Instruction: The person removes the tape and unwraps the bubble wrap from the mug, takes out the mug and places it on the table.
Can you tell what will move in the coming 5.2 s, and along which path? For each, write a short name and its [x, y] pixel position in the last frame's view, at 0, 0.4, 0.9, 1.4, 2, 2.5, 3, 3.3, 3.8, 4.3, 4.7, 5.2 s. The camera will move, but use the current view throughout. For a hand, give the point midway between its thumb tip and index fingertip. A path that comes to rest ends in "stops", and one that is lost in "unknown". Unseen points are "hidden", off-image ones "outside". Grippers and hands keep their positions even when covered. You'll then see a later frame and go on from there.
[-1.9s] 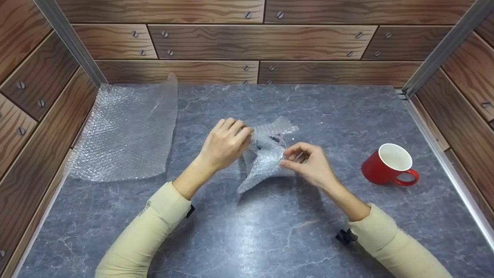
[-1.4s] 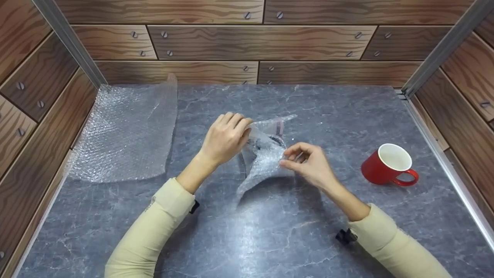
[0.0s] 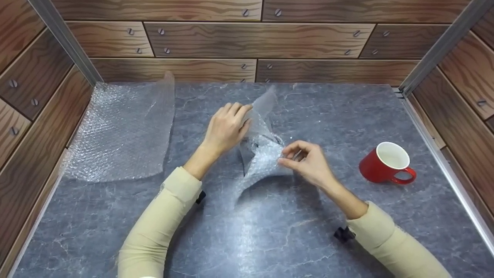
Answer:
left hand: [258, 118] [260, 118] [258, 119] [254, 130] [258, 150] [261, 155] stops

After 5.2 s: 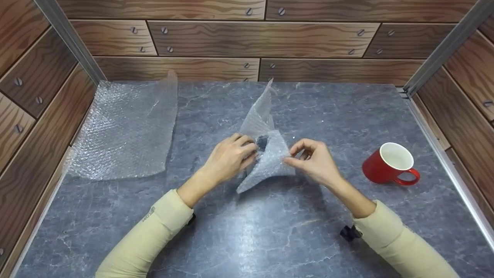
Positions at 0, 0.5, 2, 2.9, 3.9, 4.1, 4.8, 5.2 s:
clear bubble wrap sheet: [267, 149] [267, 150] [268, 154] [269, 158] stops
right hand: [293, 161] [296, 164] [302, 193] [297, 209] [291, 213] [292, 212] [298, 193] [294, 175]

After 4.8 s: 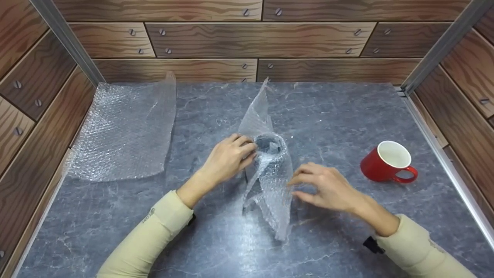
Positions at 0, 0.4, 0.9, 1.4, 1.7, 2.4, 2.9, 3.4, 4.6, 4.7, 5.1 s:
left hand: [264, 155] [264, 155] [264, 155] [264, 155] [264, 155] [267, 157] [275, 162] [276, 163] [269, 160] [268, 159] [262, 157]
right hand: [297, 192] [293, 174] [288, 163] stops

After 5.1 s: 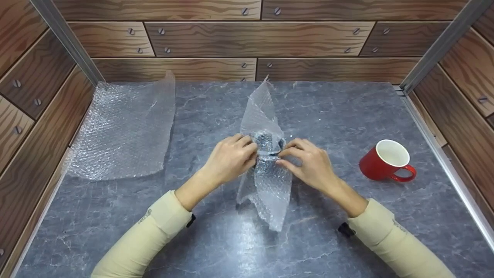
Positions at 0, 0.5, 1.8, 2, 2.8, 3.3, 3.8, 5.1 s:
clear bubble wrap sheet: [266, 158] [263, 158] [257, 158] [257, 158] [251, 158] [248, 158] stops
left hand: [261, 156] [249, 154] [232, 135] [230, 135] [223, 148] [215, 154] [210, 156] [207, 162]

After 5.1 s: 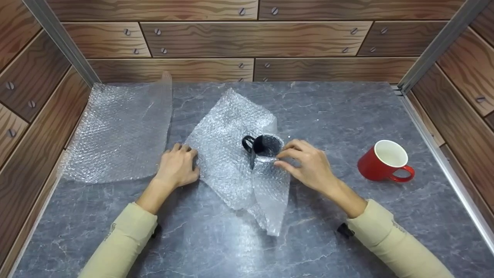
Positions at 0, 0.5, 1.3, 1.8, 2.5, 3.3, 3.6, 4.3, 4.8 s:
left hand: [205, 164] [208, 160] [249, 150] [264, 155] stops
right hand: [283, 165] [282, 165] [282, 165] [282, 165] [281, 164] [267, 163] [264, 163] [265, 163] [269, 164]

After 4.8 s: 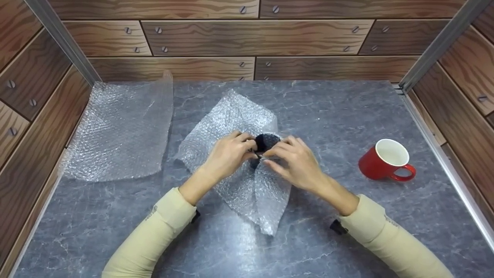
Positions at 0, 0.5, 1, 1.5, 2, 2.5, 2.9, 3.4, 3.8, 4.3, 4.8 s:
right hand: [270, 163] [276, 163] [282, 166] [286, 168] [287, 170] [293, 171] [296, 171] [303, 173] [310, 173] [317, 172] [324, 172]

